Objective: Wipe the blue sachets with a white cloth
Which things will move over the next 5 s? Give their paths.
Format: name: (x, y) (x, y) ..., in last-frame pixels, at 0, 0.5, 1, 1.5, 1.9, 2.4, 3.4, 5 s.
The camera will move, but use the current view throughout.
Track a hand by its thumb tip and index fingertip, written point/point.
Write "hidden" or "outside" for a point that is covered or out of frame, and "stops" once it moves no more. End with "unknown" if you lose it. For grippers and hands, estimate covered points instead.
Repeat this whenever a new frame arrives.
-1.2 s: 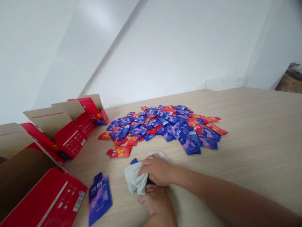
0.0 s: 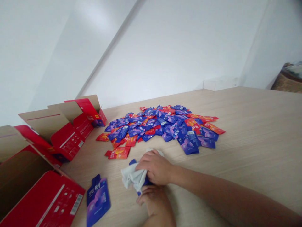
white cloth: (134, 175) (144, 155) (142, 160) (145, 155) (133, 180) (139, 164) (141, 160) (134, 178)
blue sachet: (143, 182) (140, 177) (139, 179) (140, 177) (134, 164) (140, 179) (140, 179) (133, 164)
left hand: (149, 191)/(144, 188) (150, 189)/(147, 180) (150, 189)/(147, 179) (150, 189)/(147, 180) (149, 190)/(144, 191) (150, 188)/(146, 181) (150, 188)/(146, 179) (150, 191)/(147, 190)
right hand: (145, 173)/(137, 172) (153, 158)/(146, 153) (151, 164)/(145, 162) (154, 158)/(148, 156) (145, 177)/(137, 176) (149, 164)/(141, 161) (150, 163)/(143, 159) (146, 178)/(139, 177)

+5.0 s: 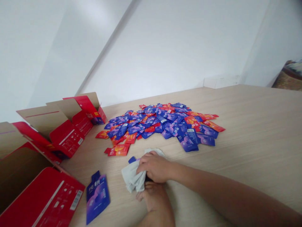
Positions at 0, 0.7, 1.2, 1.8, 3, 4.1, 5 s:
white cloth: (134, 175) (136, 172) (135, 173) (134, 174) (133, 179) (140, 156) (136, 169)
blue sachet: (133, 161) (142, 180) (144, 179) (144, 179) (133, 162) (140, 176) (143, 180)
left hand: (149, 188)/(146, 186) (149, 187)/(144, 185) (149, 187)/(143, 186) (149, 187)/(144, 186) (148, 188)/(145, 187) (150, 186)/(147, 177) (150, 186)/(146, 182)
right hand: (145, 175)/(138, 174) (147, 172)/(140, 171) (146, 172)/(139, 171) (146, 173)/(139, 172) (145, 174)/(136, 174) (150, 159)/(141, 156) (148, 169)/(140, 168)

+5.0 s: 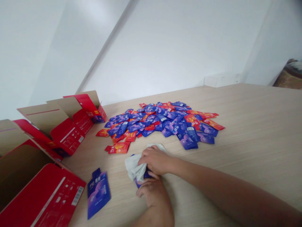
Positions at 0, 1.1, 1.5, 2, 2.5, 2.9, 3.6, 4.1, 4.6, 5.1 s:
white cloth: (136, 166) (131, 179) (142, 152) (140, 158) (134, 170) (135, 159) (134, 165) (139, 161) (142, 156) (135, 166)
blue sachet: (143, 177) (133, 160) (140, 172) (139, 176) (144, 175) (139, 175) (141, 178) (140, 175) (139, 172) (143, 176)
right hand: (147, 166)/(140, 165) (144, 172)/(135, 173) (151, 154)/(143, 151) (150, 161)/(143, 160) (146, 170)/(138, 169) (146, 161)/(138, 158) (146, 167)/(138, 165) (147, 162)/(141, 158) (151, 158)/(144, 156) (146, 168)/(137, 166)

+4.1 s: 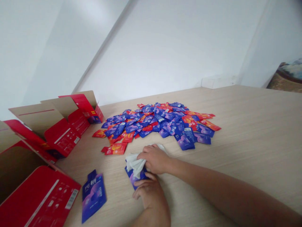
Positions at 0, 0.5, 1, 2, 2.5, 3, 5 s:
white cloth: (136, 162) (139, 157) (131, 167) (128, 167) (136, 155) (141, 152) (181, 137)
blue sachet: (136, 177) (135, 174) (139, 177) (138, 178) (136, 175) (136, 173) (136, 167)
left hand: (147, 183)/(143, 175) (146, 184)/(143, 175) (146, 184)/(141, 180) (146, 185)/(140, 182) (146, 183)/(142, 175) (147, 185)/(143, 175) (134, 177)/(133, 174)
right hand: (144, 163)/(137, 159) (147, 159)/(140, 157) (143, 170)/(134, 167) (141, 168)/(130, 165) (146, 159)/(137, 156) (149, 154)/(142, 150) (182, 142)/(181, 134)

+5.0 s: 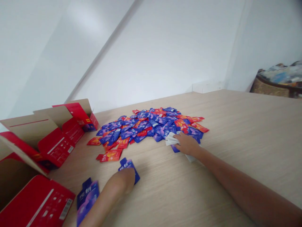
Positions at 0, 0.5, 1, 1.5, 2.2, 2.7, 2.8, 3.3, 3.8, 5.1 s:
white cloth: (174, 140) (173, 141) (172, 144) (162, 158) (152, 160) (152, 156) (152, 155) (147, 168) (148, 158) (147, 163)
blue sachet: (130, 171) (123, 166) (116, 176) (115, 177) (113, 179) (118, 182) stops
blue sachet: (176, 148) (177, 150) (176, 151) (163, 167) (149, 177) (149, 176) (149, 176) (151, 179) (150, 176) (148, 179)
left hand: (130, 182)/(129, 179) (136, 170)/(139, 168) (128, 179)/(129, 170) (128, 179)/(129, 170) (132, 178)/(132, 171) (130, 176)/(131, 172) (132, 178)/(133, 172) (153, 214)/(152, 182) (148, 207)/(151, 183) (145, 196)/(150, 184)
right hand: (175, 145)/(174, 137) (174, 149)/(172, 137) (173, 151)/(170, 141) (163, 166)/(161, 157) (151, 166)/(149, 161) (152, 160)/(150, 154) (153, 160)/(150, 154) (153, 172)/(148, 169) (152, 164)/(147, 160) (152, 169)/(147, 164)

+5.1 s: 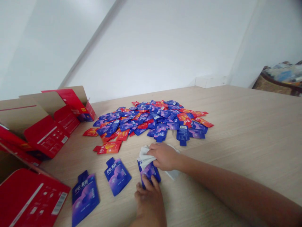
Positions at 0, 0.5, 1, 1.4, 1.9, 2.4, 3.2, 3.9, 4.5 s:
white cloth: (149, 157) (143, 170) (137, 183) (144, 165) (146, 164) (144, 163) (145, 155) (143, 159) (143, 158)
blue sachet: (149, 172) (148, 175) (141, 162) (148, 173) stops
left hand: (146, 190)/(150, 178) (148, 189)/(150, 179) (146, 192)/(148, 188) (148, 188)/(149, 177) stops
right hand: (154, 163)/(149, 158) (152, 175)/(144, 170) (149, 182)/(138, 179) (152, 170)/(145, 165) (151, 170)/(147, 163) (152, 168)/(144, 162) (152, 161)/(143, 154) (152, 166)/(142, 159) (152, 165)/(143, 158)

